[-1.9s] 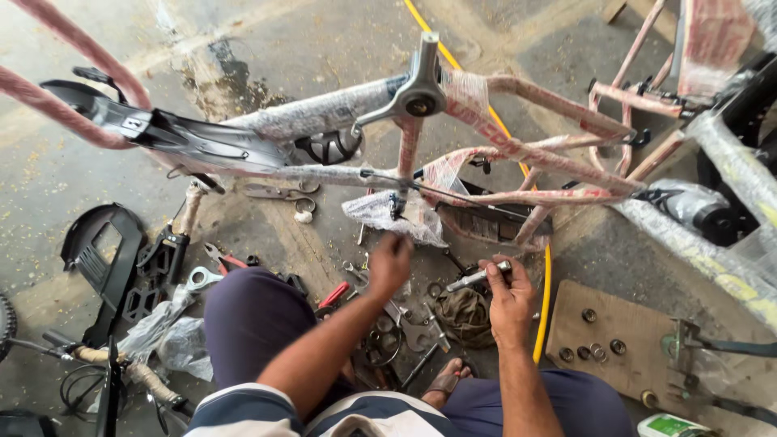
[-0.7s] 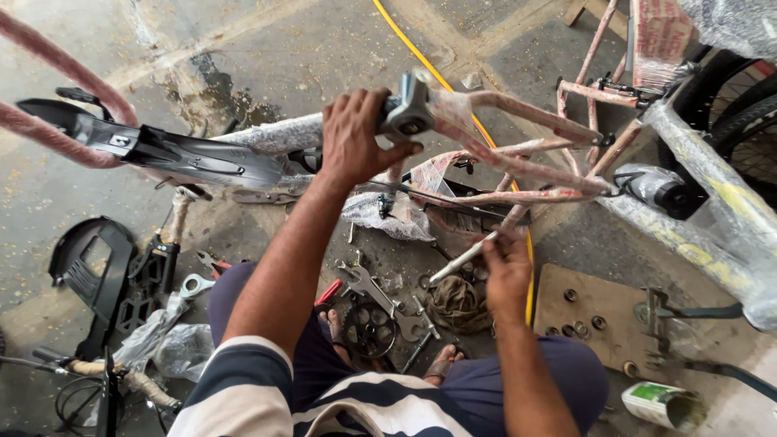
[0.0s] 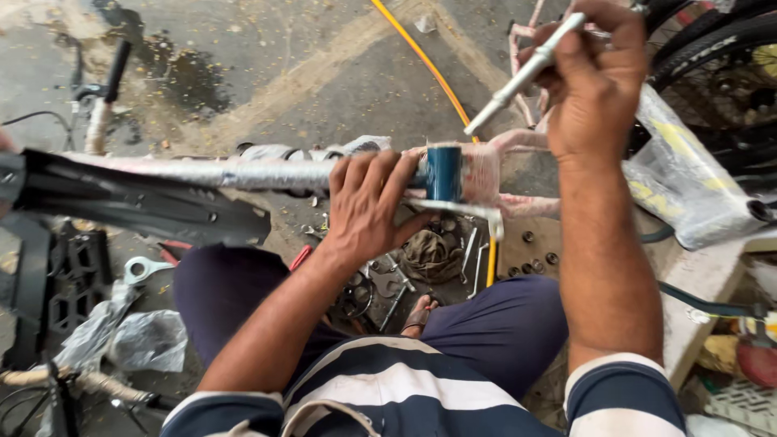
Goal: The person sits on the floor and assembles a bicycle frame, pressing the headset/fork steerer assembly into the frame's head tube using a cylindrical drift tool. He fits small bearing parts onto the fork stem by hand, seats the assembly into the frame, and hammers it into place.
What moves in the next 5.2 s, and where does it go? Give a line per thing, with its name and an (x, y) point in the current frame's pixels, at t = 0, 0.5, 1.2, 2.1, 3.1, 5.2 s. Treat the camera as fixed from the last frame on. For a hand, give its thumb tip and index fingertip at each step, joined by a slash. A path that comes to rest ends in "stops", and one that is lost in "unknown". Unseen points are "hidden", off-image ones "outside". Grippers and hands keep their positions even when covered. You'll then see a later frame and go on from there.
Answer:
plastic-wrapped bicycle frame with fork and black mudguard: (285, 176) (295, 193) (282, 160) (272, 145) (300, 229) (271, 232)
silver steel spindle: (524, 74) (471, 114) (441, 113) (428, 134) (466, 251) (417, 248)
left hand: (429, 216)/(410, 151) (433, 240)/(421, 181) (422, 195)/(406, 128) (411, 177)/(395, 108) (461, 322)/(434, 232) (419, 320)/(385, 230)
right hand: (565, 24)/(575, 9) (488, 68)/(487, 51) (438, 65)/(439, 58) (425, 59)/(423, 69) (520, 189)/(472, 197) (592, 286)/(607, 271)

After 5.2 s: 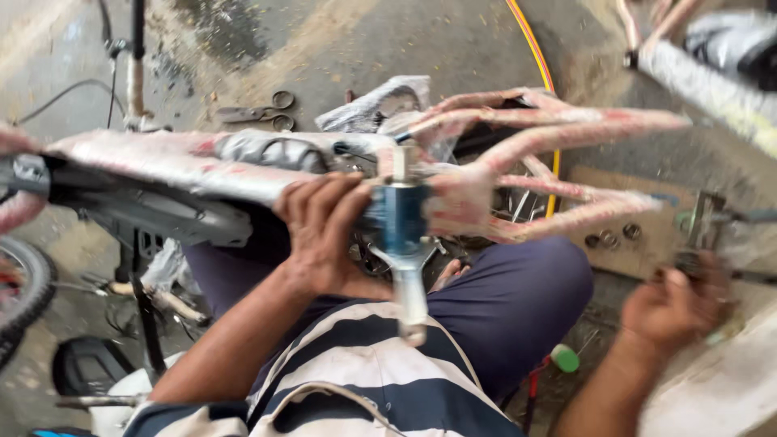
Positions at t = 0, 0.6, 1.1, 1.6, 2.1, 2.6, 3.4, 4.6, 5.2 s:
plastic-wrapped bicycle frame with fork and black mudguard: (249, 185) (258, 185) (266, 188) stops
silver steel spindle: (402, 209) (432, 221) stops
dark threaded bearing cup: (688, 263) (444, 137) (430, 158) (427, 186) (433, 187) (421, 190) (421, 189) (430, 188) (432, 184)
left hand: (403, 288)/(359, 187) (418, 290)/(394, 195) (423, 294)/(400, 197) (424, 296)/(402, 201) stops
right hand: (669, 269)/(696, 251) (470, 133)/(434, 117) (450, 160)/(418, 111) (451, 194)/(413, 128) (454, 191)/(428, 131) (438, 190)/(410, 130) (429, 202)/(409, 182) (432, 205)/(416, 137) (445, 198)/(425, 131)

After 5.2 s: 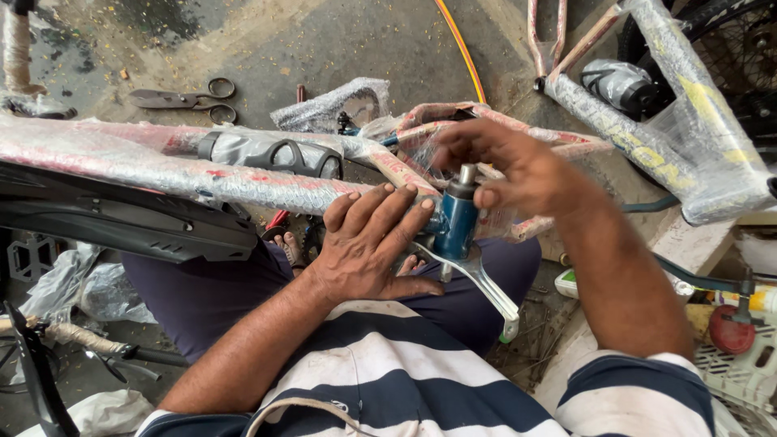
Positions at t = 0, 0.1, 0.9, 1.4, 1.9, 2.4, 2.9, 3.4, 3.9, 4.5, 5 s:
right hand: (479, 201)/(452, 141) (478, 202)/(452, 143) (476, 196)/(458, 138) (478, 197)/(455, 141) (476, 190)/(451, 140) (478, 189)/(453, 135) (481, 186)/(455, 134) (473, 180)/(452, 137) stops

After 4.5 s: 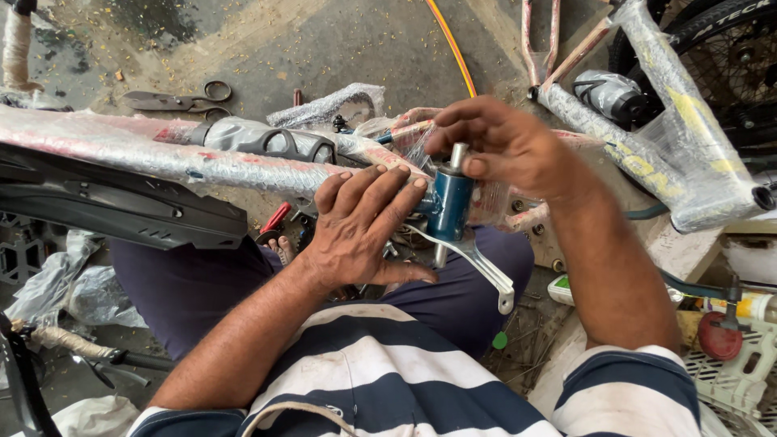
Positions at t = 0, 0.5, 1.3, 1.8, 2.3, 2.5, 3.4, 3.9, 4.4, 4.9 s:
right hand: (469, 169)/(445, 126) (467, 171)/(446, 128) (465, 169)/(446, 122) (464, 169)/(444, 126) (465, 168)/(448, 120) (469, 169)/(450, 122) (473, 174)/(451, 121) (475, 169)/(454, 111) (468, 179)/(448, 129) (464, 184)/(447, 132)

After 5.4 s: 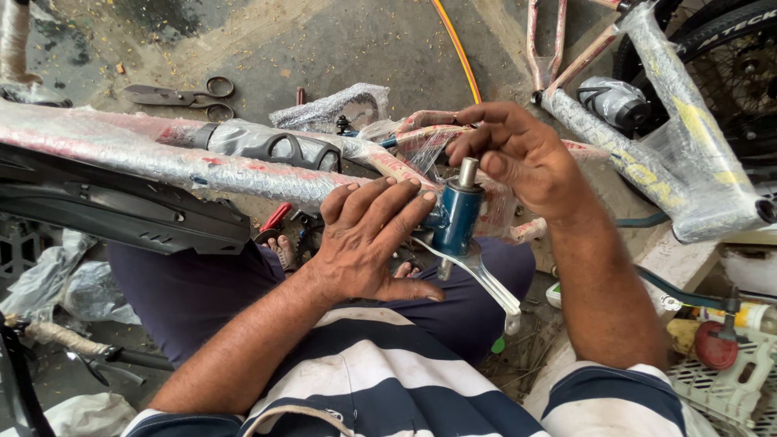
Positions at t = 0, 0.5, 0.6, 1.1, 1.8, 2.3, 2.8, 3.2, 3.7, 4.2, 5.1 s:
plastic-wrapped bicycle frame with fork and black mudguard: (274, 181) (262, 181) (263, 177) (272, 162) (269, 164) (270, 162) (263, 167) (263, 174) (259, 174) (256, 171) (268, 177)
silver steel spindle: (456, 218) (450, 211) (449, 201) (447, 183) (448, 189) (445, 185) (448, 194) (453, 202) (451, 202) (449, 201) (453, 210)
dark threaded bearing cup: (465, 187) (457, 177) (455, 168) (454, 145) (455, 152) (453, 146) (456, 154) (460, 168) stops
left hand: (440, 300)/(424, 194) (465, 173)/(476, 149) (464, 163)/(473, 142) (472, 137)/(469, 121) (472, 148)/(470, 128) (470, 143)/(466, 120) (438, 147)/(415, 138) (431, 150)/(419, 136) (427, 149)/(421, 130) (422, 150)/(419, 118) (427, 158)/(425, 122)
right hand: (490, 162)/(465, 115) (528, 123)/(534, 101) (529, 119)/(536, 93) (510, 100)/(517, 75) (503, 106)/(516, 75) (502, 99)/(516, 69) (460, 140)/(446, 123) (471, 162)/(448, 127) (469, 163)/(448, 132) (476, 163)/(443, 138) (465, 166)/(442, 159)

